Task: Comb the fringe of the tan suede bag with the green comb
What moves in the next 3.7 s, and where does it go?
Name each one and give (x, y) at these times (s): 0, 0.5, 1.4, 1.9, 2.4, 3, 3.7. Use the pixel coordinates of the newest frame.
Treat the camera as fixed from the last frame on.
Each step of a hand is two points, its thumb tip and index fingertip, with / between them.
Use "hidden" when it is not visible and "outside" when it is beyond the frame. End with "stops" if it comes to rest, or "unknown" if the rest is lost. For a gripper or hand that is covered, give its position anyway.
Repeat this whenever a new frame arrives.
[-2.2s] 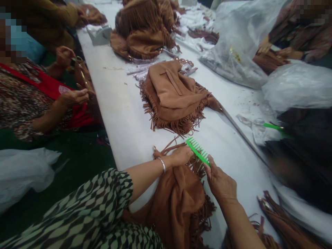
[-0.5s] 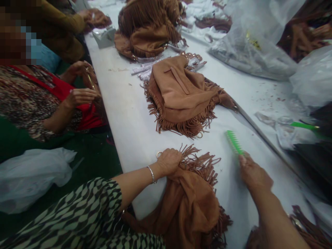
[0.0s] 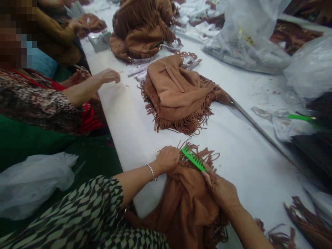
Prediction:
green wide-tooth comb: (194, 159) (234, 138) (193, 162) (192, 160) outside outside outside
tan suede fringed bag: (187, 201) (188, 197) (187, 205) (187, 199) (182, 211) (175, 220) (193, 239)
left hand: (178, 156)/(176, 155) (178, 155)/(176, 153) (175, 151)/(173, 151) (175, 151)/(173, 152) (175, 152)/(173, 152) (168, 176)/(178, 170) (146, 187)/(154, 181)
right hand: (201, 173)/(201, 163) (240, 155)/(240, 150) (203, 174)/(204, 165) (210, 168)/(207, 161) outside outside outside

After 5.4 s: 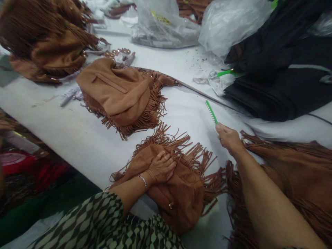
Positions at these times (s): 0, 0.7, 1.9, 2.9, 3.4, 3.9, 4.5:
green wide-tooth comb: (212, 114) (210, 141) (238, 148) (210, 140) (220, 129) (193, 164) (219, 119)
tan suede fringed bag: (169, 180) (170, 183) (169, 184) (160, 179) (157, 177) (155, 177) (158, 178)
left hand: (173, 170)/(176, 164) (174, 170)/(177, 164) (172, 170)/(172, 163) (180, 168)/(183, 161) (179, 167)/(181, 157) (176, 167)/(178, 159) (177, 166)/(180, 157)
right hand: (217, 126)/(216, 124) (219, 154)/(218, 147) (234, 157)/(228, 154) (216, 152)/(217, 146) (231, 144)/(227, 138) (199, 181)/(200, 173) (224, 129)/(226, 126)

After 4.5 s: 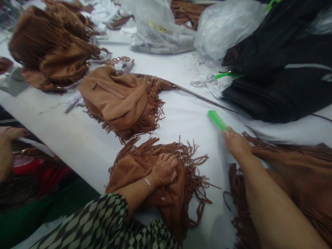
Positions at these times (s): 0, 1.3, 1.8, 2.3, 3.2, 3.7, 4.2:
green wide-tooth comb: (218, 121) (166, 150) (206, 110) (188, 183) (212, 141) (222, 153) (214, 143)
tan suede fringed bag: (156, 181) (159, 179) (155, 178) (151, 178) (154, 178) (153, 175) (154, 178)
right hand: (223, 131)/(226, 128) (177, 155)/(173, 150) (209, 119)/(213, 115) (194, 203)/(194, 188) (217, 160)/(215, 151) (226, 165)/(230, 158) (219, 158)/(220, 152)

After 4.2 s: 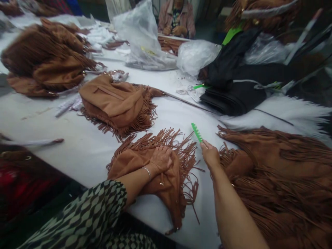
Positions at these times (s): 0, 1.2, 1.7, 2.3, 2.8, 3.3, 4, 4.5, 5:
green wide-tooth comb: (197, 133) (173, 182) (173, 168) (173, 152) (188, 148) (192, 132) (185, 128) (192, 117) (198, 122)
tan suede fringed bag: (151, 169) (145, 171) (146, 169) (148, 167) (153, 154) (154, 152) (152, 154) (152, 156) (155, 150)
left hand: (168, 159)/(170, 152) (124, 172)/(122, 158) unknown
right hand: (202, 143)/(203, 140) (170, 203)/(175, 199) unknown

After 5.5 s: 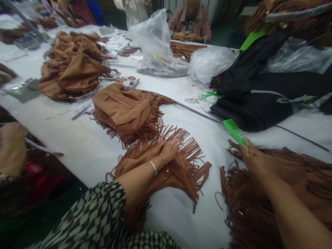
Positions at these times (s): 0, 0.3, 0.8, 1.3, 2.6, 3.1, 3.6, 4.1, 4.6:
green wide-tooth comb: (235, 132) (195, 175) (200, 159) (210, 136) (199, 141) (194, 180) (220, 135) (199, 165) hidden
left hand: (181, 141)/(183, 145) (188, 161)/(191, 157) (188, 178)/(192, 173) (188, 178)/(190, 171) (187, 177)/(186, 173) stops
right hand: (240, 143)/(243, 137) (201, 185)/(197, 174) (206, 171)/(206, 163) (217, 150)/(216, 144) (203, 151)/(203, 146) (204, 190)/(200, 179) (222, 145)/(221, 141) (207, 181)/(205, 173) unknown

